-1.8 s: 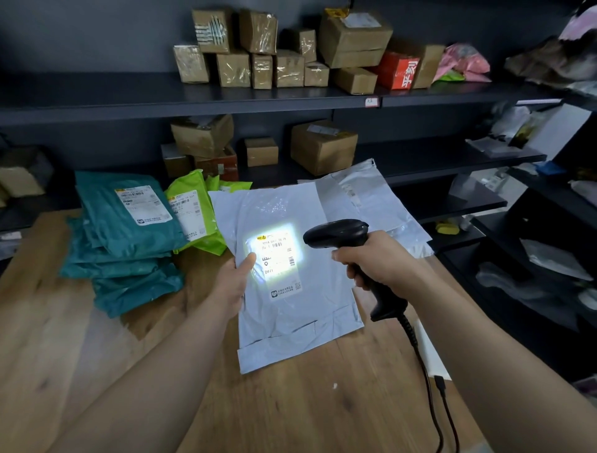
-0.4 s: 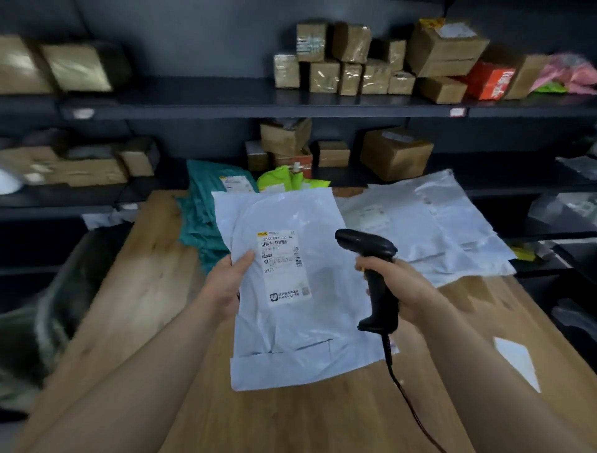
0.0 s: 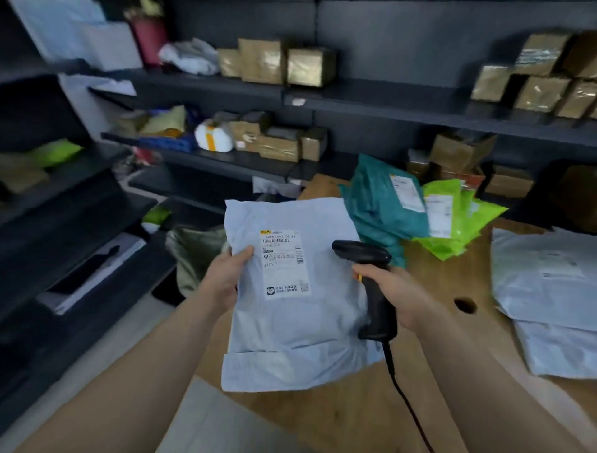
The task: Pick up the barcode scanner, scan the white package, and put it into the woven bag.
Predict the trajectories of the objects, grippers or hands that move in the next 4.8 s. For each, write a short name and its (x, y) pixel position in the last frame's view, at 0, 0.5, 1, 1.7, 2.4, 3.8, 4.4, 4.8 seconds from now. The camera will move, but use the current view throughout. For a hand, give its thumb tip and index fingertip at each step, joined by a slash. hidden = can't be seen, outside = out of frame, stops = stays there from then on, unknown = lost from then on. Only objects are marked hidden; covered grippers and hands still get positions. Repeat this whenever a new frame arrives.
black barcode scanner: (375, 280) (186, 241) (199, 222) (210, 229) (224, 238) (220, 249) (181, 236) (205, 335)
white plastic mailer package: (294, 294) (112, 268) (151, 237) (191, 254) (204, 264) stops
green woven bag: (194, 257) (194, 257) (194, 257) (194, 257) (246, 226) (218, 227) (204, 231) (204, 231)
left hand: (254, 249)/(258, 250) (94, 243)/(100, 238) (142, 214)/(145, 215) (183, 227)/(185, 233) (206, 231)/(207, 235) (177, 220)/(177, 228) (191, 208)/(200, 208) (207, 263)/(225, 259)
right hand: (352, 267)/(354, 279) (164, 231)/(170, 239) (185, 210)/(193, 219) (206, 221)/(209, 227) (220, 233)/(223, 237) (212, 246)/(217, 250) (180, 231)/(175, 237) (201, 312)/(212, 317)

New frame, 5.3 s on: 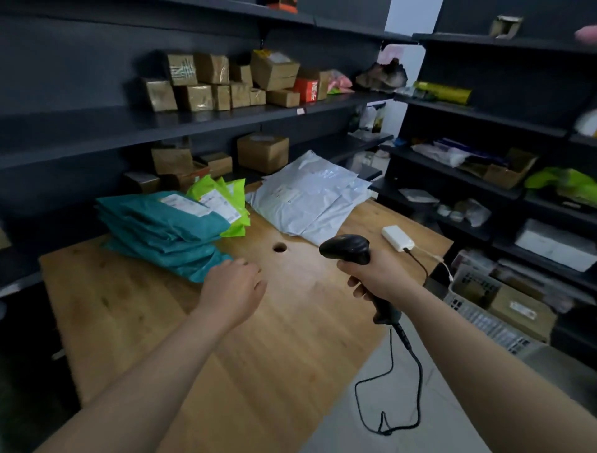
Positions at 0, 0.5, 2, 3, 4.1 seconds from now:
black barcode scanner: (362, 266) (368, 187) (365, 194) (362, 199) (259, 258)
white plastic mailer package: (300, 201) (300, 201) (318, 214) (320, 241) (225, 319)
left hand: (266, 276)/(260, 272) (301, 203)/(294, 205) (305, 217)/(295, 215) (293, 232)/(289, 234) (173, 311)/(161, 308)
right hand: (339, 263)/(341, 264) (355, 183)/(357, 189) (355, 194)/(359, 198) (349, 202)/(355, 205) (240, 267)/(244, 269)

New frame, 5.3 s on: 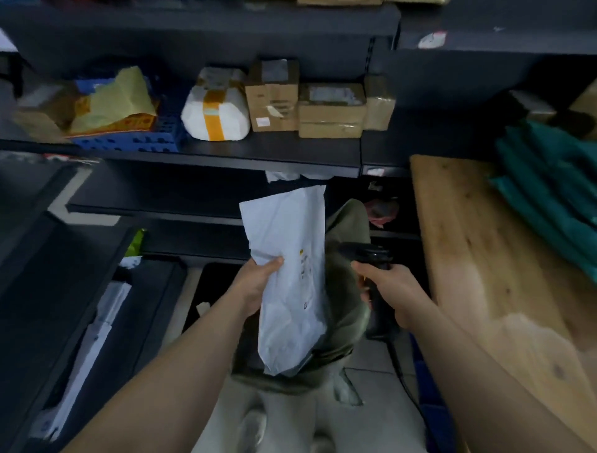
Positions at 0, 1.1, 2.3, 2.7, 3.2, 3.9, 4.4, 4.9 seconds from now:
black barcode scanner: (373, 276) (377, 302) hidden outside outside outside outside outside
white plastic mailer package: (291, 276) (273, 297) hidden hidden hidden hidden hidden hidden
left hand: (285, 259)/(284, 254) (275, 277)/(267, 284) outside outside outside outside outside outside
right hand: (352, 265)/(355, 275) (350, 282)/(355, 293) outside outside outside outside outside outside

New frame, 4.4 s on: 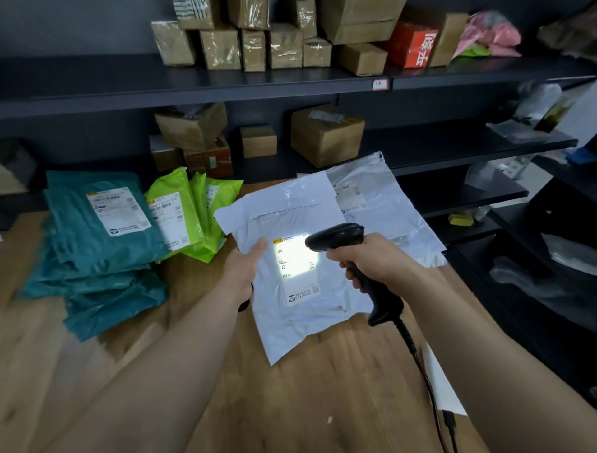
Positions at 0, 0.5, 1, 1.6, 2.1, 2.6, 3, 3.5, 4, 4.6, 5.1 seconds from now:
black barcode scanner: (357, 262) (348, 281) (326, 325) (140, 362) outside outside outside outside outside hidden outside
white plastic mailer package: (294, 264) (276, 273) (250, 300) (35, 432) outside outside outside outside outside outside hidden
left hand: (266, 237)/(264, 241) (247, 242)/(245, 241) (227, 260)/(226, 261) outside outside outside outside outside outside outside outside
right hand: (329, 255)/(341, 267) (317, 274)/(330, 286) (285, 309)/(304, 325) (83, 363)/(107, 364) outside outside outside outside outside outside outside

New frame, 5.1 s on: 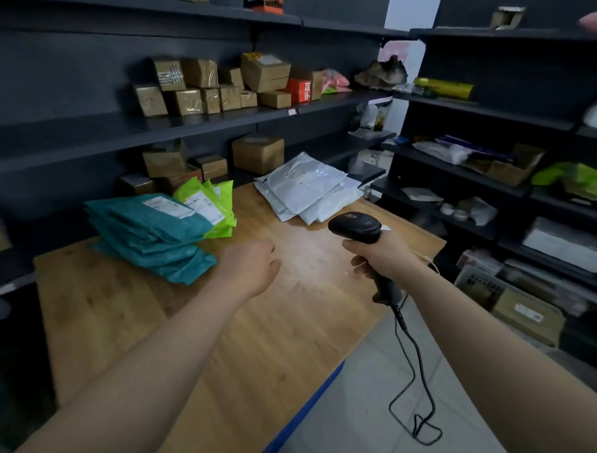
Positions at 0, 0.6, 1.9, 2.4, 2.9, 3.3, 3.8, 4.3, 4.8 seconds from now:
black barcode scanner: (368, 248) (359, 168) (350, 185) (346, 191) (332, 181) (322, 187) (320, 193) (314, 197) (264, 260)
white plastic mailer package: (300, 184) (300, 184) (307, 212) (305, 225) (271, 226) (263, 241) (261, 246) (256, 254) (197, 340)
left hand: (279, 257)/(269, 254) (297, 183)/(292, 188) (298, 190)/(290, 197) (300, 192)/(297, 196) (273, 201)/(272, 197) (252, 212)/(252, 211) (249, 215)/(251, 215) (243, 219)/(243, 221) (168, 300)/(170, 298)
right hand: (343, 243)/(349, 240) (343, 166)/(345, 167) (339, 183)/(343, 189) (335, 190)/(338, 195) (321, 184)/(323, 187) (309, 190)/(314, 193) (305, 196)/(312, 199) (298, 196)/(297, 199) (245, 264)/(241, 272)

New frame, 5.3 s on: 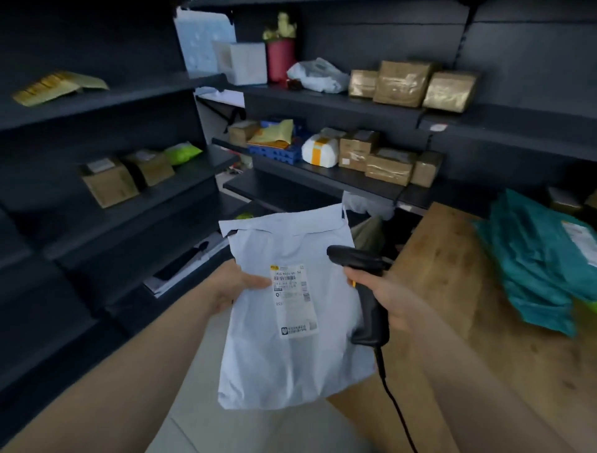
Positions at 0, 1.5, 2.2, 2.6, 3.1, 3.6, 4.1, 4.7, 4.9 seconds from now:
black barcode scanner: (368, 290) (328, 244) (320, 260) (313, 240) (322, 239) (467, 419) outside outside outside
white plastic mailer package: (291, 308) (312, 256) (301, 261) (302, 263) (302, 263) (302, 263) hidden hidden hidden
green woven bag: (366, 234) (366, 234) (345, 259) (333, 253) (319, 243) (319, 243) hidden hidden hidden
left hand: (277, 286)/(273, 269) (305, 253)/(306, 253) (294, 258)/(289, 258) (278, 238)/(274, 238) (307, 218)/(304, 221) (419, 311)/(428, 309) outside outside outside
right hand: (343, 271)/(345, 282) (324, 239)/(323, 241) (315, 251)/(316, 259) (309, 235)/(308, 238) (318, 228)/(318, 237) (445, 371)/(456, 385) outside outside outside

